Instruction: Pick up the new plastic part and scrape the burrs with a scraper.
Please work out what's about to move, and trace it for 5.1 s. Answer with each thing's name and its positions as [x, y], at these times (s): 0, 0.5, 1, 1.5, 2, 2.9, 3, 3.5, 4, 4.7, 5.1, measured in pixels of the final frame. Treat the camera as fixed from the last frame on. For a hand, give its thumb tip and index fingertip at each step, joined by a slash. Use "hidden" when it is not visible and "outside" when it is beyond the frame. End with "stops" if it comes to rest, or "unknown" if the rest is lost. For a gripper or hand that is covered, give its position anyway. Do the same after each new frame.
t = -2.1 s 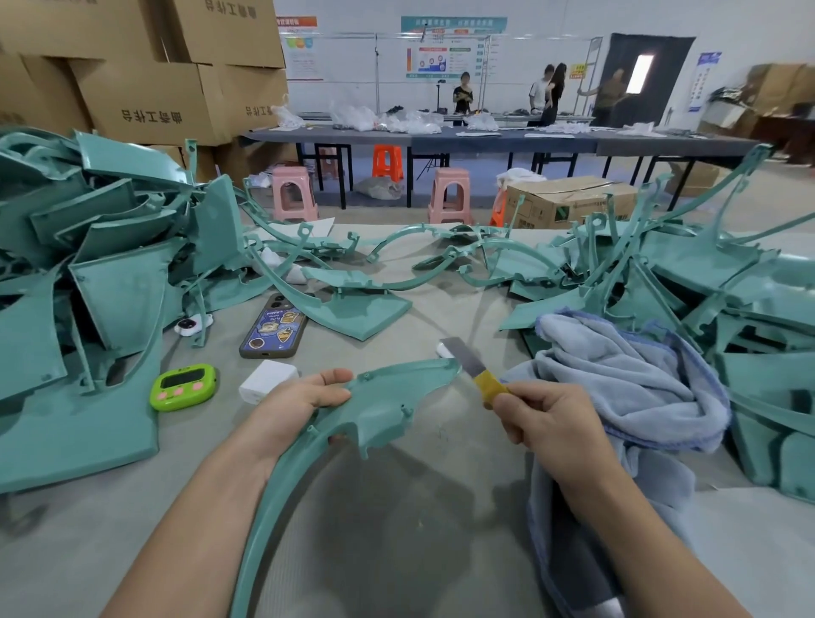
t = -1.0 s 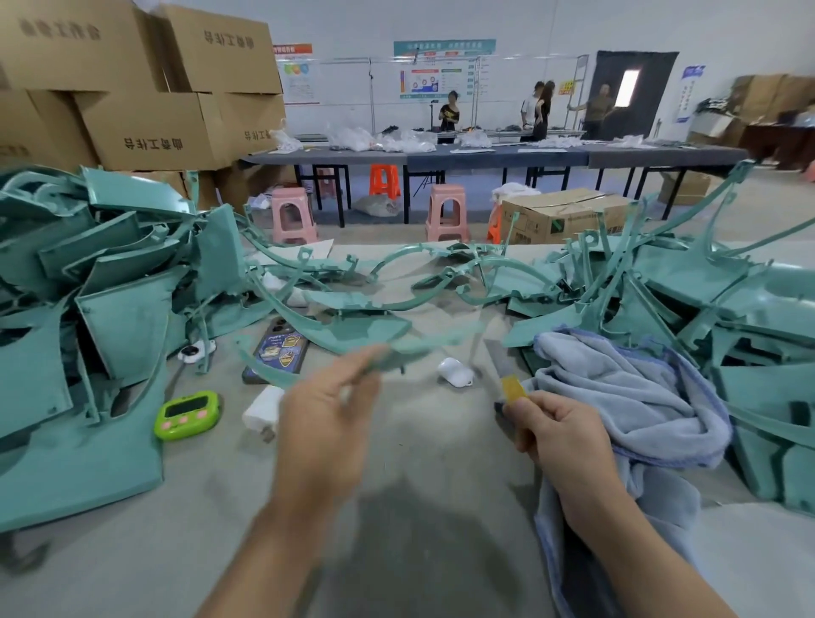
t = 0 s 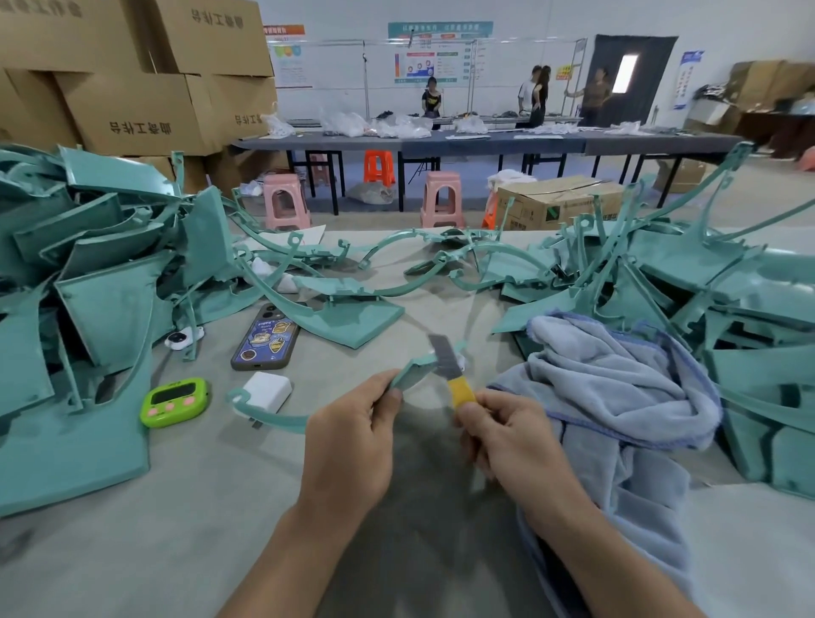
teal plastic part with curved arm: [410, 375] [421, 378] [404, 373] [430, 384] [449, 417] [438, 410] [438, 412] [443, 412] [440, 406] [425, 396] [462, 414]
yellow-handled scraper blade: [455, 377] [451, 393] [444, 375] [513, 359] [485, 363] [477, 370] [471, 367] [469, 369] [515, 353] [464, 383] [550, 356]
left hand: [392, 390]/[400, 371] [393, 387]/[396, 363] [379, 383]/[394, 371] [401, 396]/[408, 369] [408, 389]/[410, 399] [399, 382]/[395, 398] [402, 382]/[398, 398] [411, 381]/[408, 396] [405, 383]/[399, 402] [400, 373]/[388, 396] [419, 401]/[421, 411]
right hand: [458, 407]/[459, 433] [466, 407]/[473, 438] [453, 400]/[447, 429] [501, 390]/[488, 402] [486, 386]/[475, 398] [494, 390]/[481, 379] [486, 387]/[478, 373] [477, 384]/[465, 374] [518, 385]/[496, 407] [467, 412]/[454, 448] [528, 389]/[511, 409]

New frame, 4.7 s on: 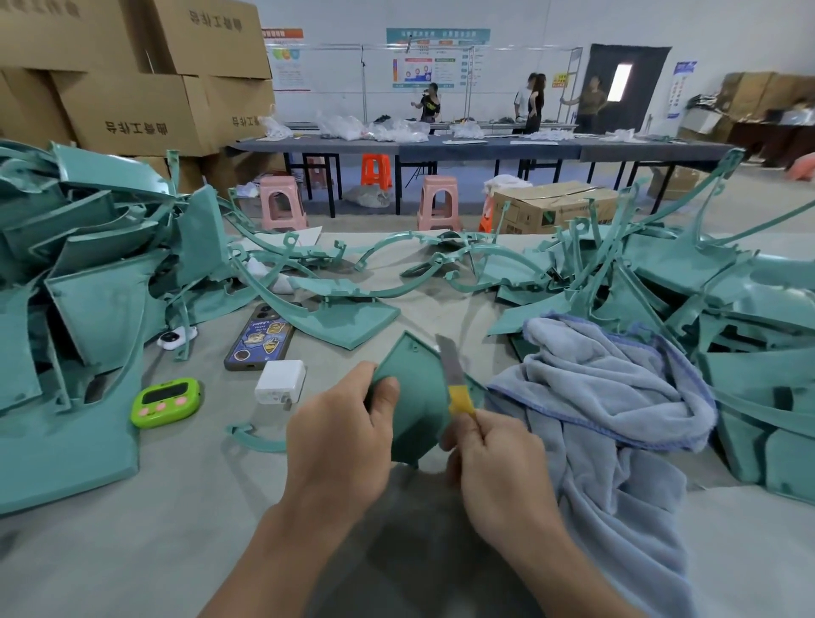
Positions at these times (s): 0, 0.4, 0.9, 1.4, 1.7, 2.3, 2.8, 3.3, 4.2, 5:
teal plastic part with curved arm: [416, 398] [453, 415] [493, 512] [441, 391] [413, 370] [409, 381] [397, 379] [393, 379] [356, 351] [382, 415]
yellow-handled scraper blade: [456, 385] [541, 359] [533, 357] [525, 356] [496, 362] [482, 362] [535, 358] [547, 357] [548, 341] [468, 384]
left hand: [391, 374]/[379, 397] [410, 402]/[411, 412] [465, 439]/[445, 428] [420, 386]/[429, 380] [386, 400]/[404, 371] [370, 407]/[399, 365] [362, 404]/[392, 367] [361, 401]/[389, 365] [336, 381]/[342, 351] [367, 398]/[371, 398]
right hand: [458, 414]/[445, 450] [519, 391]/[503, 411] [308, 587]/[298, 607] [497, 380]/[477, 387] [482, 388]/[463, 401] [492, 382]/[525, 438] [536, 367]/[553, 433] [551, 361]/[563, 428] [532, 369]/[515, 419] [473, 405]/[515, 453]

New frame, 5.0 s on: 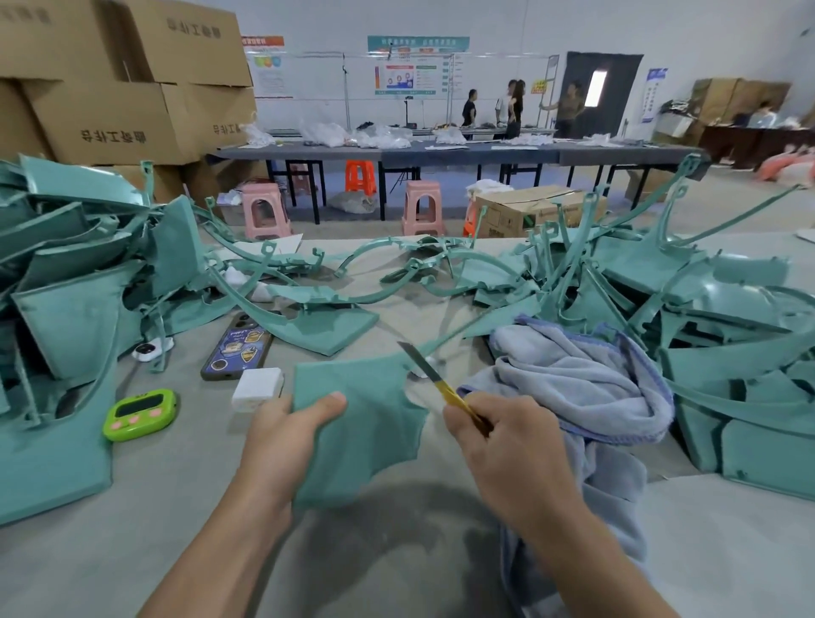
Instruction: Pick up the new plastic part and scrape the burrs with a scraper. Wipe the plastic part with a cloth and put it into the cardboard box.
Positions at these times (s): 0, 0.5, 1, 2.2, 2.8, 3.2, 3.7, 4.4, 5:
teal plastic part with curved arm: [359, 418] [364, 438] [306, 390] [320, 400] [357, 398] [334, 375] [418, 379] [328, 367] [344, 356]
yellow-handled scraper blade: [439, 384] [498, 384] [391, 448] hidden [372, 466] stops
blue-gray cloth: [579, 405] [579, 405] [579, 405] [469, 447] [489, 438] [523, 433] [523, 433] [508, 430] [479, 442]
left hand: [343, 402]/[347, 401] [351, 420]/[357, 426] [266, 380]/[281, 379] [320, 391]/[340, 405] [332, 412]/[337, 398] [315, 390]/[321, 363] [389, 402]/[317, 328] [337, 384]/[339, 354] [351, 418]/[362, 392]
right hand: [445, 404]/[485, 448] [486, 385]/[518, 438] [420, 425]/[470, 463] [323, 421]/[322, 404] [474, 323]/[465, 300] [407, 341]/[440, 298] [455, 376]/[437, 349] [525, 385]/[515, 358] [365, 420]/[342, 406]

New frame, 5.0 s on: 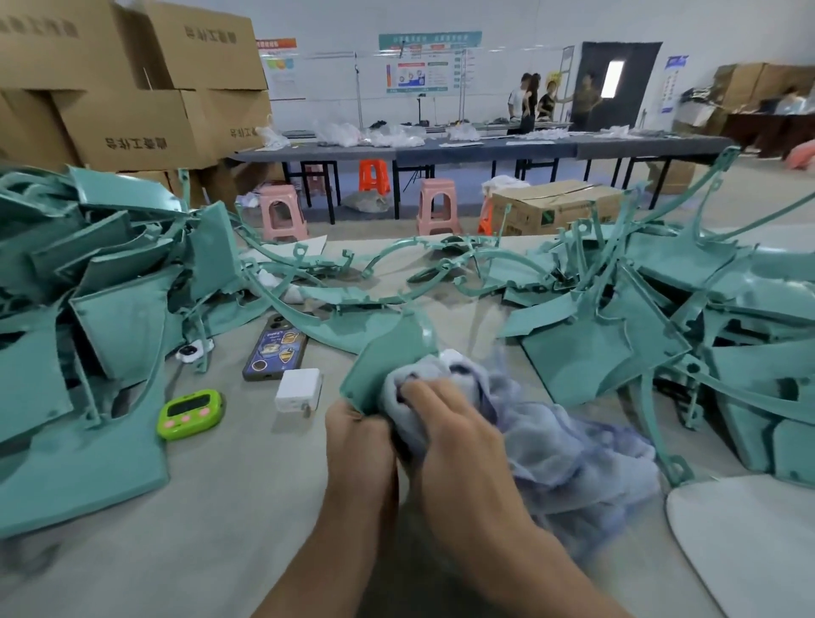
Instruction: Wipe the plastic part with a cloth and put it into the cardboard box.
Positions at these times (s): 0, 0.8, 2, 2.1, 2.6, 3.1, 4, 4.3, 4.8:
teal plastic part with curved arm: [388, 357] [369, 380] [394, 410] [400, 414] [643, 492] hidden hidden hidden hidden
blue-gray cloth: [535, 446] [518, 460] [556, 425] stops
left hand: [396, 418]/[406, 393] [378, 439]/[385, 369] [330, 358]/[367, 362] [340, 368]/[353, 367] [614, 580]/[631, 461] unknown
right hand: [411, 421]/[390, 407] [479, 357]/[463, 333] [495, 401]/[486, 405] [494, 420]/[484, 415] [759, 507]/[778, 492] unknown

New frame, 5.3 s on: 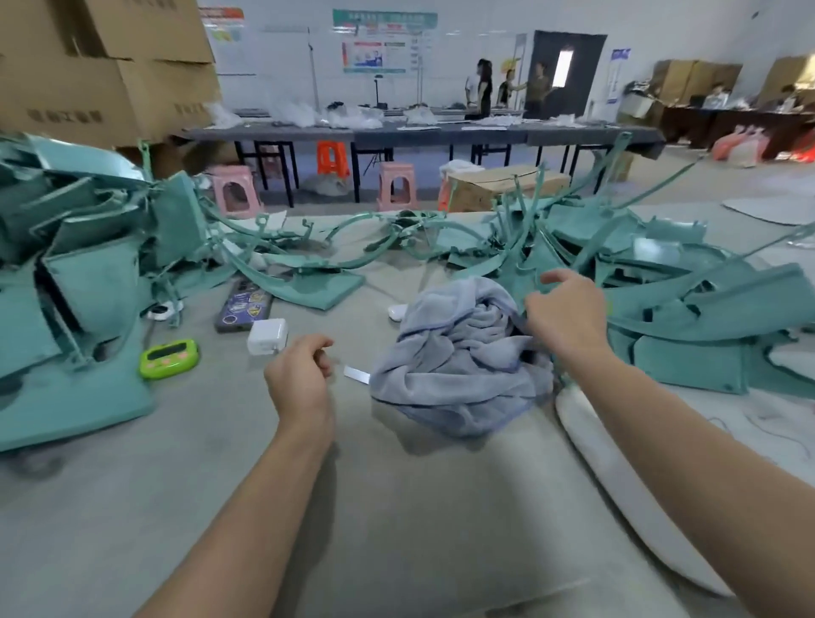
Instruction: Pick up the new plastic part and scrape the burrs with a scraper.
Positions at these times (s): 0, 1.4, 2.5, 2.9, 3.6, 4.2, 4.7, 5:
yellow-handled scraper blade: [359, 376] [359, 376] [385, 376] [417, 295] [365, 346] [423, 300] [410, 301] [421, 302]
teal plastic part with curved arm: hidden [327, 293] [315, 317] [328, 322] [329, 316] [329, 316] [321, 311] [311, 319]
left hand: [325, 345]/[331, 349] [305, 322]/[318, 321] [291, 370]/[305, 346] [273, 368]/[300, 312] [274, 363]/[298, 305] [274, 353]/[304, 300] [278, 350]/[305, 304] [272, 353]/[299, 312]
right hand: [534, 303]/[536, 283] [378, 322]/[376, 300] [404, 371]/[400, 366] [416, 324]/[412, 331] [380, 350]/[387, 358] [425, 314]/[428, 337] [413, 316]/[421, 337] [426, 318]/[429, 338]

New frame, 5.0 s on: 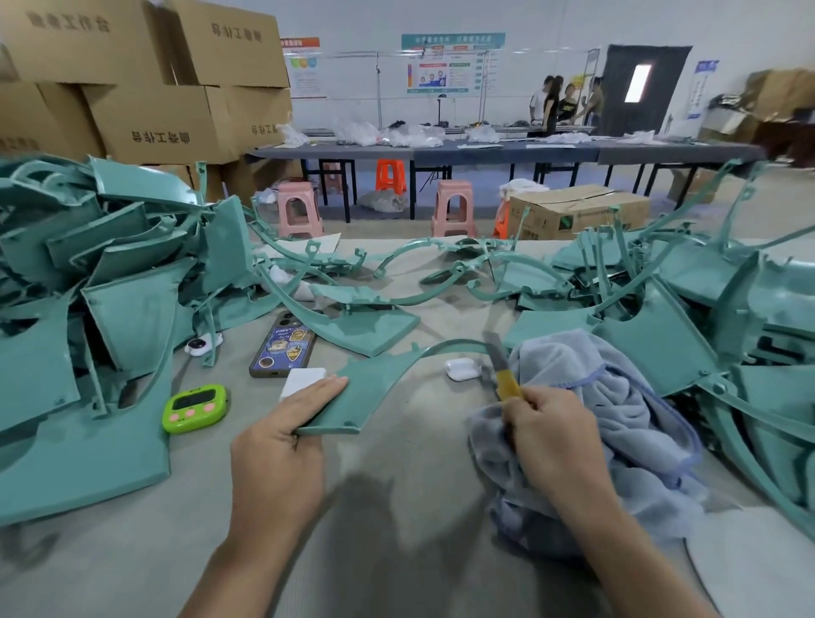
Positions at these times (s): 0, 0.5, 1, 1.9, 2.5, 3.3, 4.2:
yellow-handled scraper blade: [503, 371] [505, 383] [514, 364] [554, 341] [455, 407] [465, 391] [450, 421]
teal plastic part with curved arm: [363, 389] [337, 388] [324, 374] [354, 403] [372, 433] [363, 424] [361, 416]
left hand: [311, 426]/[347, 384] [314, 415]/[316, 371] [300, 418]/[296, 393] [337, 419]/[339, 402] [354, 443]/[362, 412] [340, 440]/[349, 412] [342, 433]/[351, 406]
right hand: [511, 398]/[514, 431] [513, 413]/[514, 425] [517, 397]/[511, 419] [553, 379]/[547, 414] [482, 422]/[504, 449] [490, 409]/[500, 438] [479, 444]/[495, 468]

